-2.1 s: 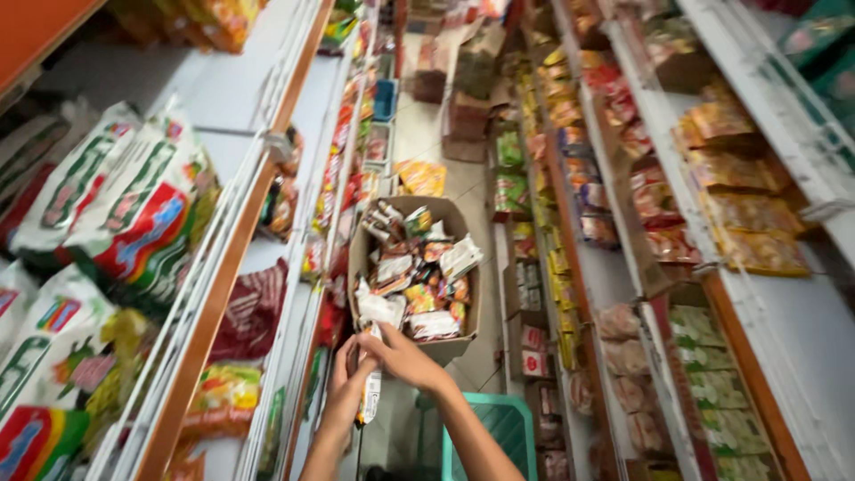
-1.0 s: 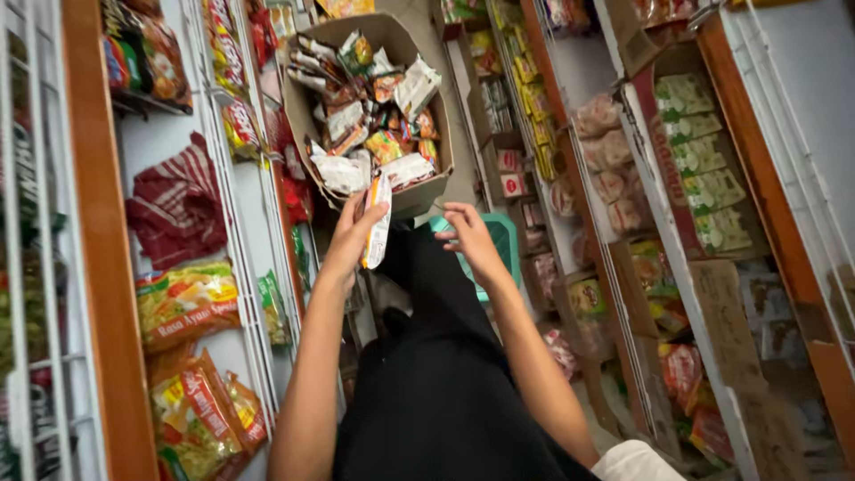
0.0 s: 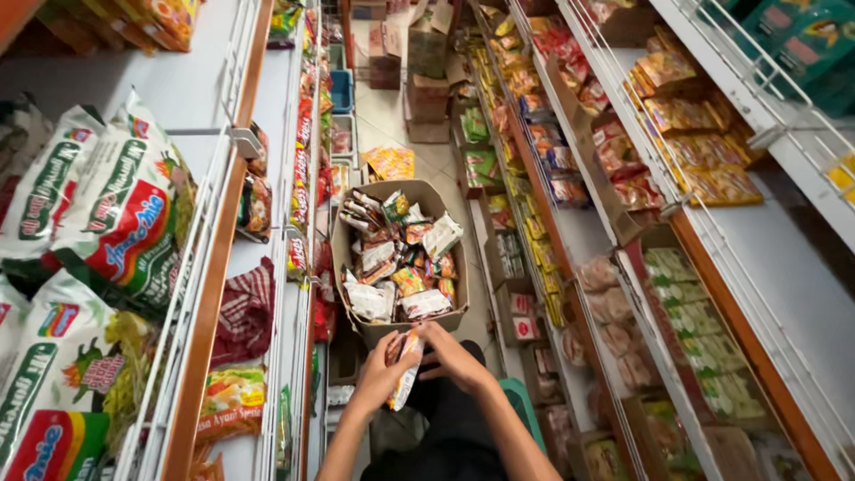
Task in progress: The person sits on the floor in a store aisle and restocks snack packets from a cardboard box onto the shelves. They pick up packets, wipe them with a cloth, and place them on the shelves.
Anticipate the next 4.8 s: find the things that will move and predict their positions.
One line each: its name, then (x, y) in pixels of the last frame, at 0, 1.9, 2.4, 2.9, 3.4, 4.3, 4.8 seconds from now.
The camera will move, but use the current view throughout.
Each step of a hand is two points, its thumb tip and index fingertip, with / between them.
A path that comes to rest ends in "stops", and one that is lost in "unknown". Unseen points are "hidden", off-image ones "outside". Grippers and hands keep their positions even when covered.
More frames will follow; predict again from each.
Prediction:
black noodle packet with white back: (405, 370) hidden hidden hidden hidden (268, 125) (268, 125)
dark Indomie packet with fried egg picture: hidden (352, 219) (352, 219) (362, 233) (399, 220) (368, 382) outside
left hand: (415, 354)/(400, 329) (302, 146)/(285, 139) (388, 217)/(376, 213) (378, 227)/(376, 226) (403, 240)/(392, 243) (410, 367)/(351, 428) outside
right hand: (424, 332)/(416, 329) (422, 194)/(415, 196) (439, 209)/(432, 209) (439, 190)/(431, 194) (405, 196)/(393, 207) (375, 312)/(324, 311) (327, 472)/outside

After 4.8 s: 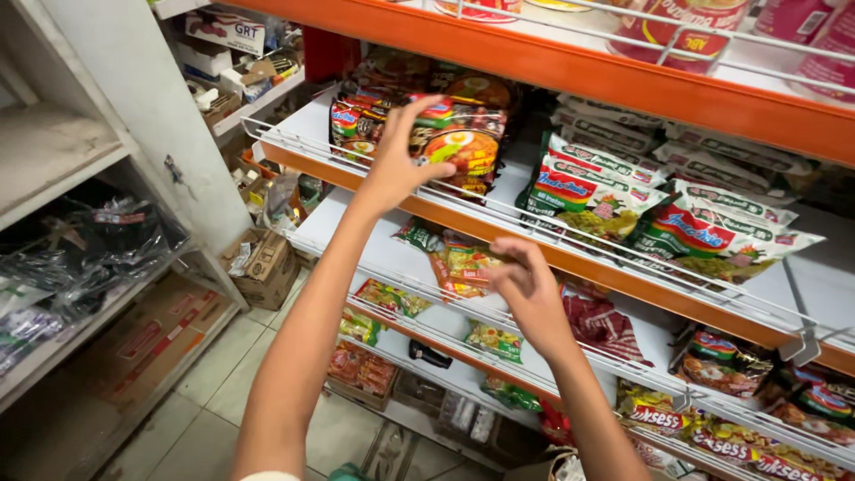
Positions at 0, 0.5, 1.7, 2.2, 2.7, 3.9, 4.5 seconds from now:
dark Indomie packet with fried egg picture: hidden hidden hidden hidden hidden outside (636, 473)
left hand: (451, 177)/(436, 105) (440, 168)/(440, 100) (457, 98)/(448, 34) (456, 104)/(446, 32) (513, 303)/(521, 294) outside (610, 473)/(599, 463)
right hand: (497, 276)/(501, 245) (454, 182)/(465, 145) (465, 99)/(499, 52) (464, 103)/(489, 49) (516, 331)/(526, 316) outside outside

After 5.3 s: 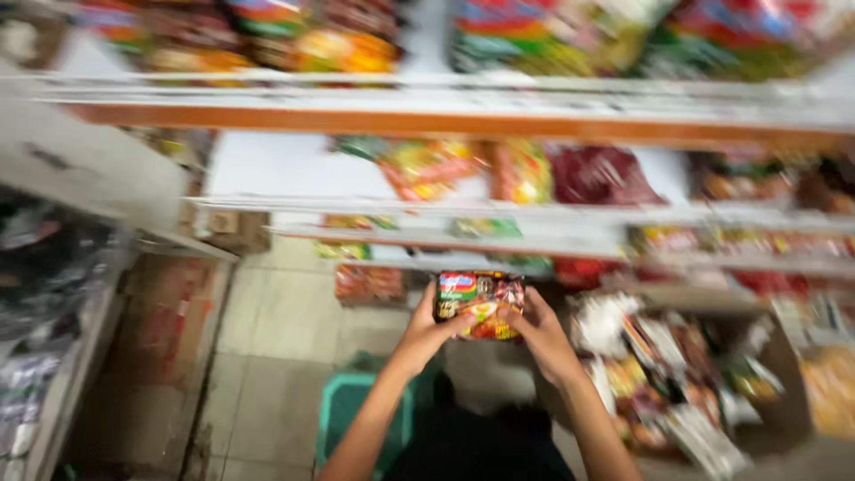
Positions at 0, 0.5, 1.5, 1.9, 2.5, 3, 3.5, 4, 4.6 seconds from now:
dark Indomie packet with fried egg picture: (480, 305) (89, 66) outside outside hidden hidden hidden hidden hidden
dark Indomie packet with fried egg picture: (783, 328) (783, 328) (783, 328) (783, 328) (783, 328) (783, 328) (783, 328) (762, 371) (589, 355)
left hand: (470, 317)/(455, 279) (127, 96)/(90, 44) outside (326, 136)/(321, 114) (623, 369)/(625, 370) (708, 396)/(709, 381) (723, 368)/(716, 361) (700, 374)/(686, 369) (532, 363)/(531, 344)
right hand: (504, 312)/(504, 291) (355, 159)/(361, 124) (297, 149)/(295, 118) (381, 228)/(384, 199) (628, 413)/(648, 393) (662, 455)/(672, 442) (677, 480)/(687, 468) (714, 442)/(708, 431) (594, 352)/(591, 335)

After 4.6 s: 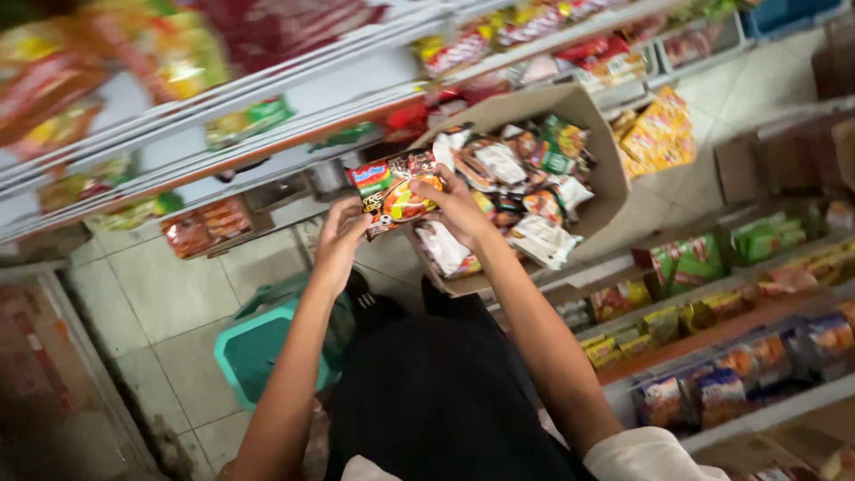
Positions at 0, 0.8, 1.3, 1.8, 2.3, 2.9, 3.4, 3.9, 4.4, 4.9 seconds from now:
dark Indomie packet with fried egg picture: (398, 190) outside outside outside outside outside hidden hidden hidden hidden
black Indomie Hype Abis packet: (542, 206) (542, 206) (542, 206) (542, 206) (542, 206) (542, 206) (542, 206) (542, 206) (542, 206) (578, 176)
black Indomie Hype Abis packet: (442, 247) (442, 247) (442, 247) (442, 247) (442, 247) (442, 247) (442, 247) (442, 247) (442, 247) (500, 217)
left hand: (367, 218)/(363, 201) (1, 271)/outside outside outside outside outside (302, 170)/(315, 152) (453, 186)/(454, 185) (471, 219)/(472, 201) (470, 224)/(475, 202)
right hand: (417, 184)/(419, 168) (24, 245)/(5, 187) outside outside outside outside (321, 185)/(308, 177) (501, 231)/(498, 223) (574, 193)/(586, 182) (551, 199)/(587, 182)

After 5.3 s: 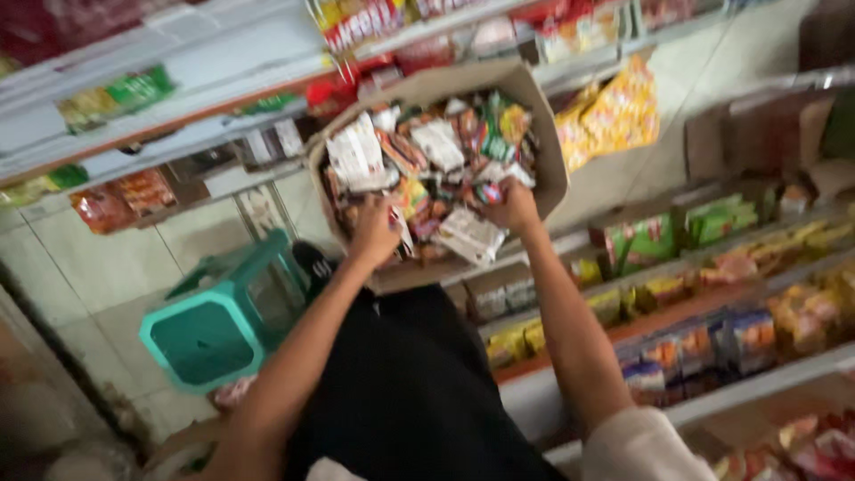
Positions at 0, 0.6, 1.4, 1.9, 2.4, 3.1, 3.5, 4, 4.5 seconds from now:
maroon plaid cloth: outside outside outside outside outside (138, 52) stops
black Indomie Hype Abis packet: (489, 191) (353, 143) outside outside stops
black Indomie Hype Abis packet: (397, 230) (369, 230) (326, 231) (326, 231) (326, 231) (326, 231) (373, 214) (385, 210) (288, 193)
left hand: (395, 221)/(394, 202) (375, 163)/(357, 110) outside outside outside (242, 79)/(222, 59) (380, 207)/(380, 194) (382, 216)/(386, 188) (304, 198)/(287, 169)
right hand: (478, 206)/(501, 186) (385, 164)/(385, 98) outside (243, 75)/(230, 20) (235, 148)/(237, 112) (388, 243)/(397, 225) (405, 229)/(426, 215) (424, 212)/(432, 198) (374, 185)/(367, 163)

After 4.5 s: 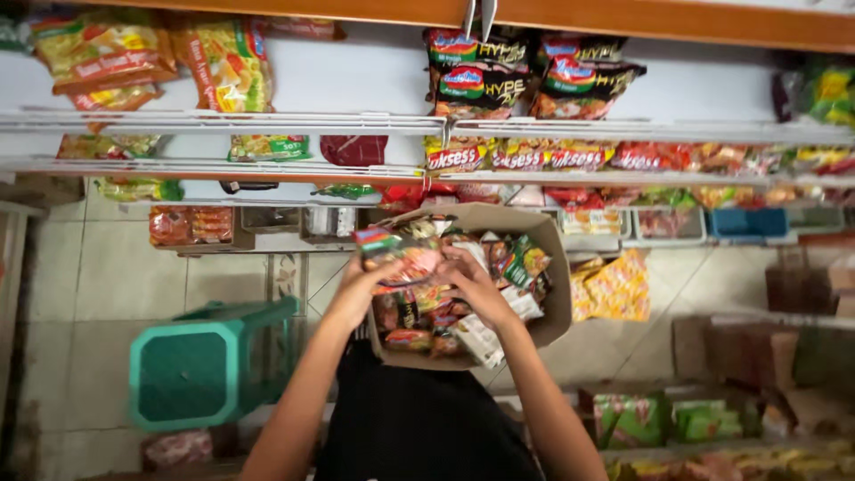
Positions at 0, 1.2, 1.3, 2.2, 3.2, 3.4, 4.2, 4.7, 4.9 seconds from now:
open cardboard box of noodle packets: (468, 287) (468, 287) (468, 287) (468, 287) (468, 287) (468, 287) (468, 287) (483, 300) (491, 295)
black Indomie Hype Abis packet: (401, 257) (357, 22) hidden hidden hidden hidden hidden hidden hidden
black Indomie Hype Abis packet: hidden hidden (393, 287) (424, 306) (435, 262) (403, 210) (376, 56) (390, 70) hidden
left hand: (398, 264)/(386, 240) (377, 17)/outside (386, 78)/(368, 57) (423, 293)/(428, 277) (420, 276)/(408, 238) (390, 240)/(364, 190) (373, 48)/(337, 8) (448, 301)/(445, 271) (442, 298)/(426, 262)
right hand: (449, 270)/(445, 252) (441, 275)/(436, 267) (444, 288)/(442, 278) (470, 323)/(473, 313) (443, 272)/(444, 256) (439, 238)/(448, 212) (468, 262)/(473, 244) (484, 355)/(508, 340) (493, 374)/(506, 363)

